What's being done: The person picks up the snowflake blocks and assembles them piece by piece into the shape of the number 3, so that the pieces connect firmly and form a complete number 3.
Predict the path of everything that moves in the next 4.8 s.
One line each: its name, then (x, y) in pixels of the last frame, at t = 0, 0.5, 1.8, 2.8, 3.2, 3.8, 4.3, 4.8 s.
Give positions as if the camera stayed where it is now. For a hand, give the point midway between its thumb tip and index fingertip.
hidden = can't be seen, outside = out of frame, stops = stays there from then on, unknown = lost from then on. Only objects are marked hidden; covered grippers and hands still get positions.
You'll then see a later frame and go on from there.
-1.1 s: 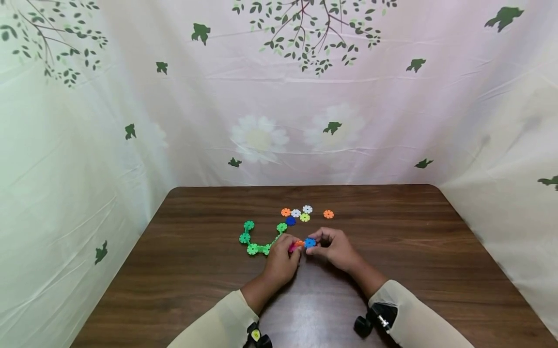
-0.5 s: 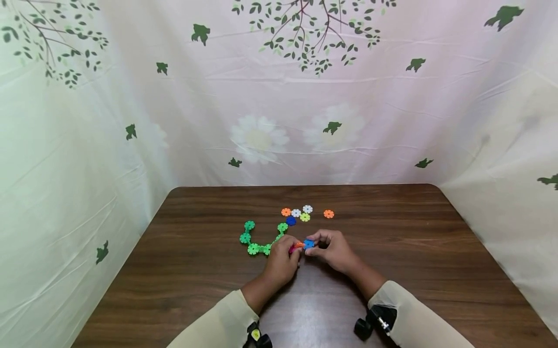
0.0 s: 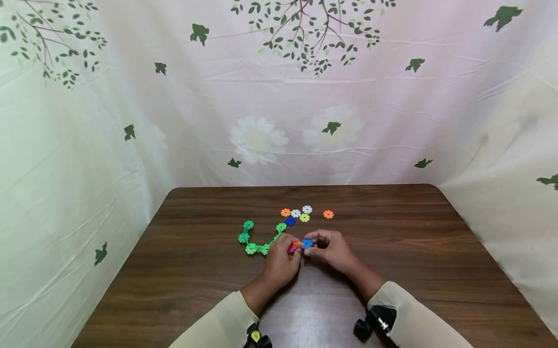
dark blue snowflake block: (290, 221) (290, 221) (290, 221) (289, 221) (293, 224) (295, 224) (298, 222) (305, 227)
right hand: (310, 246) (313, 240) (307, 224) (295, 225) (296, 226) (299, 227) (302, 223) (309, 229)

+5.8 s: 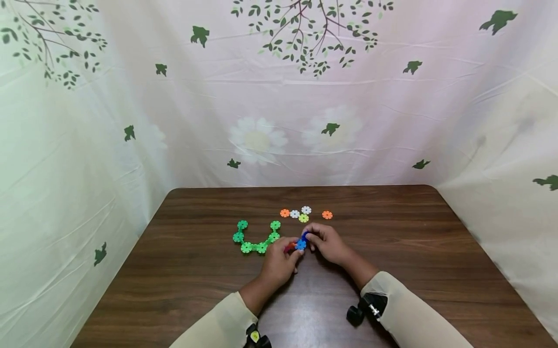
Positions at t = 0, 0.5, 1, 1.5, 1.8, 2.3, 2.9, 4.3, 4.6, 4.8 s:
chain of mostly green snowflake blocks: (262, 247) (262, 246) (260, 246) (257, 243) (258, 242) (261, 235) stops
right hand: (309, 239) (307, 241) (308, 237) (310, 236) (311, 232) (314, 229) (311, 222) stops

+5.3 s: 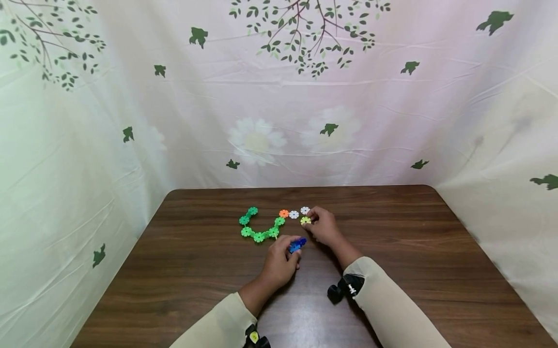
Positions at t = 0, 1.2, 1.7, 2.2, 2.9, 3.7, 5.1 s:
dark blue snowflake block: (301, 242) (300, 242) (299, 240) (298, 241) (296, 244) (291, 246) (288, 248)
yellow snowflake block: (306, 220) (309, 230) (308, 233) (307, 236) (305, 239) (301, 244) (299, 244)
right hand: (310, 223) (312, 230) (311, 235) (310, 238) (309, 242) (308, 242) (309, 220)

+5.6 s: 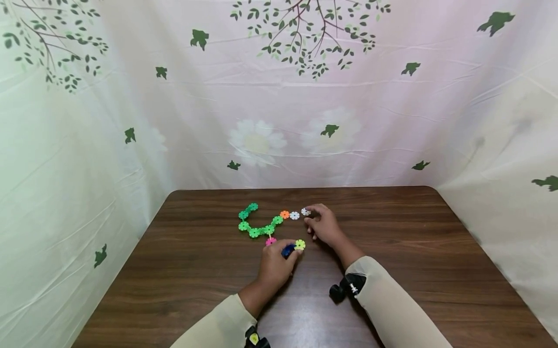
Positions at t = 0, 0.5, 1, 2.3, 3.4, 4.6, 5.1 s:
yellow snowflake block: (300, 245) (300, 245) (301, 246) (300, 246) (300, 247) (303, 253) (301, 256)
white snowflake block: (305, 212) (309, 216) (309, 219) (308, 230) (305, 238) (310, 247) (308, 250)
left hand: (303, 248) (303, 248) (304, 249) (304, 249) (305, 249) (309, 254) (310, 259)
right hand: (309, 216) (310, 218) (310, 220) (312, 232) (309, 242) (311, 244) (310, 235)

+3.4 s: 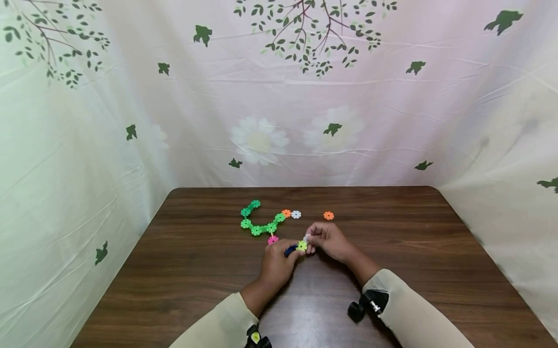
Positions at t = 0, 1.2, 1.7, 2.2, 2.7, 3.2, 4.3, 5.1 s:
white snowflake block: (307, 238) (312, 247) stops
right hand: (310, 241) (313, 243) (312, 234) (308, 222) (305, 217) (303, 219) (302, 216) (308, 215)

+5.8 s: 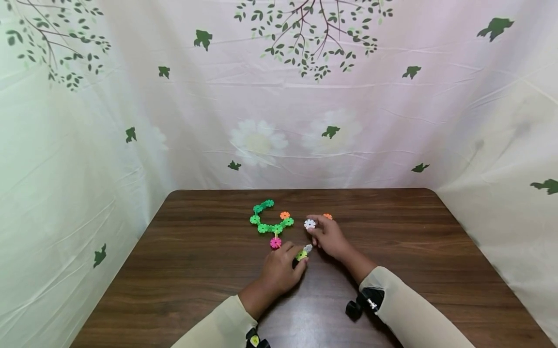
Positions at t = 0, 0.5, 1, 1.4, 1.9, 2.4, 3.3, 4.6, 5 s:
white snowflake block: (310, 224) (313, 234) (311, 237) (311, 238) (312, 239) (310, 242) (311, 254) stops
right hand: (311, 225) (315, 235) (314, 238) (313, 238) (314, 239) (311, 244) (315, 248) (322, 225) (326, 220)

